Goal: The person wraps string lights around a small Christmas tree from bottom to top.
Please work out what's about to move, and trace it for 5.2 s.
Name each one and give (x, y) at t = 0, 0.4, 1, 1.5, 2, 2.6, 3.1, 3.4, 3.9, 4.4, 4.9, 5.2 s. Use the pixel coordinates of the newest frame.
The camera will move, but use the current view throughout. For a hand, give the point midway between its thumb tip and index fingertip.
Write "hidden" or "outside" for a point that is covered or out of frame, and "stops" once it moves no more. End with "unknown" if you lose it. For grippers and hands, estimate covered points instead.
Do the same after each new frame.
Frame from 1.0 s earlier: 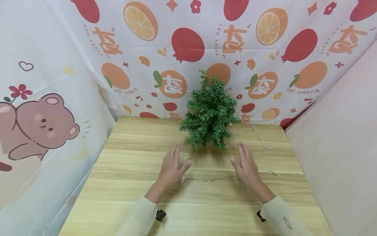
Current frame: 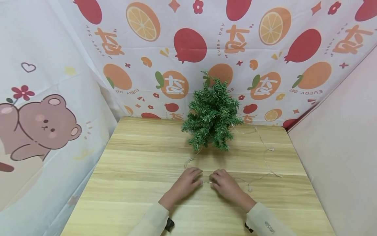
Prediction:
string lights with white bulbs: (207, 182) (207, 183) (206, 182) (210, 179) (216, 171) (218, 163) (222, 158) (225, 156) (228, 150) (232, 146) (233, 140) (233, 138)
left hand: (193, 177) (192, 182) (189, 184) (185, 181) (179, 171) (175, 165) (172, 163) (172, 159) (171, 148) (174, 138) (178, 134) (182, 134)
right hand: (200, 182) (202, 187) (204, 184) (208, 180) (216, 175) (222, 166) (229, 160) (232, 159) (238, 155) (246, 151) (253, 144) (257, 141)

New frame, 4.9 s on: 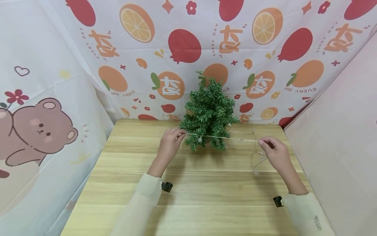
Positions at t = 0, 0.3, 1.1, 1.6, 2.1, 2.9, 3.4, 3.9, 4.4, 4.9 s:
string lights with white bulbs: (229, 138) (229, 137) (231, 130) (232, 131) (232, 136) (236, 135) (240, 133) (244, 132) (252, 131) (253, 136)
left hand: (175, 135) (179, 135) (185, 137) (186, 136) (186, 139) (214, 148) (221, 152) (230, 143) (242, 132) (244, 136)
right hand: (250, 142) (254, 139) (260, 125) (259, 127) (255, 134) (259, 131) (268, 126) (260, 127) (251, 132) (244, 137)

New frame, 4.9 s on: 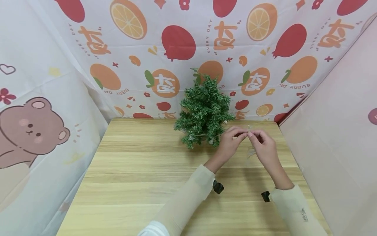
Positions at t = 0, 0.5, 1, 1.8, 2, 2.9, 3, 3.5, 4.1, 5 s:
string lights with white bulbs: (249, 133) (250, 135) (251, 136) (251, 146) (253, 145) (255, 138) (256, 138) (259, 147) (263, 145) (256, 143)
left hand: (240, 133) (238, 135) (240, 130) (239, 122) (241, 121) (243, 118) (243, 119) (248, 126) (268, 134) (261, 128)
right hand: (239, 134) (243, 143) (251, 146) (273, 158) (274, 160) (284, 161) (286, 158) (283, 141) (268, 134) (260, 131)

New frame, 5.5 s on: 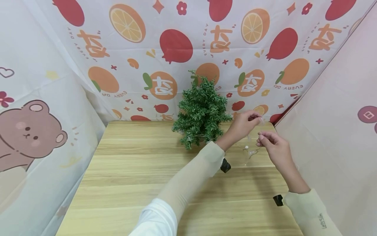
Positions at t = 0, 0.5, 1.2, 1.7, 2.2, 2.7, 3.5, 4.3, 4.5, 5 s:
string lights with white bulbs: (250, 138) (247, 130) (243, 134) (238, 125) (237, 118) (232, 115) (223, 111) (218, 113) (212, 115) (195, 124)
left hand: (253, 117) (249, 104) (242, 91) (236, 81) (234, 70) (229, 60) (212, 45) (190, 50) (184, 54) (174, 66)
right hand: (250, 136) (241, 140) (231, 146) (224, 152) (222, 156) (219, 160) (216, 166) (219, 154) (214, 154) (193, 162)

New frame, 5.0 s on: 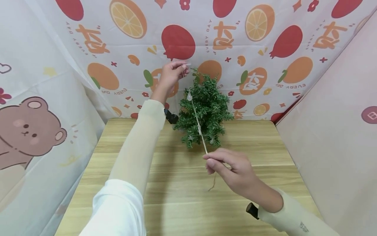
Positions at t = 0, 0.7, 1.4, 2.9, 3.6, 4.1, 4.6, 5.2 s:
string lights with white bulbs: (198, 123) (190, 132) (188, 133) (212, 128) (214, 124) (215, 124) (221, 128) (221, 142)
left hand: (176, 63) (166, 86) (169, 101) (175, 111) (170, 116) (176, 118) (205, 127) (217, 133)
right hand: (196, 162) (192, 173) (202, 174) (249, 116) (253, 92) (254, 100) (231, 123) (219, 139)

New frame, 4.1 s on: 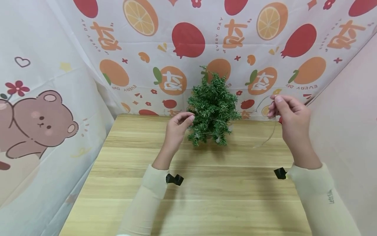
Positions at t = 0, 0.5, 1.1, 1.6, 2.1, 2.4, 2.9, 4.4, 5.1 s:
string lights with white bulbs: (223, 123) (229, 127) (228, 141) (235, 144) (248, 134) (253, 132) (252, 123) (238, 105) (222, 103)
left hand: (184, 116) (212, 125) (225, 132) (229, 139) (238, 127) (242, 121) (243, 103) (232, 60) (211, 54)
right hand: (264, 99) (239, 122) (226, 138) (228, 142) (240, 148) (243, 149) (242, 150) (228, 134) (213, 128)

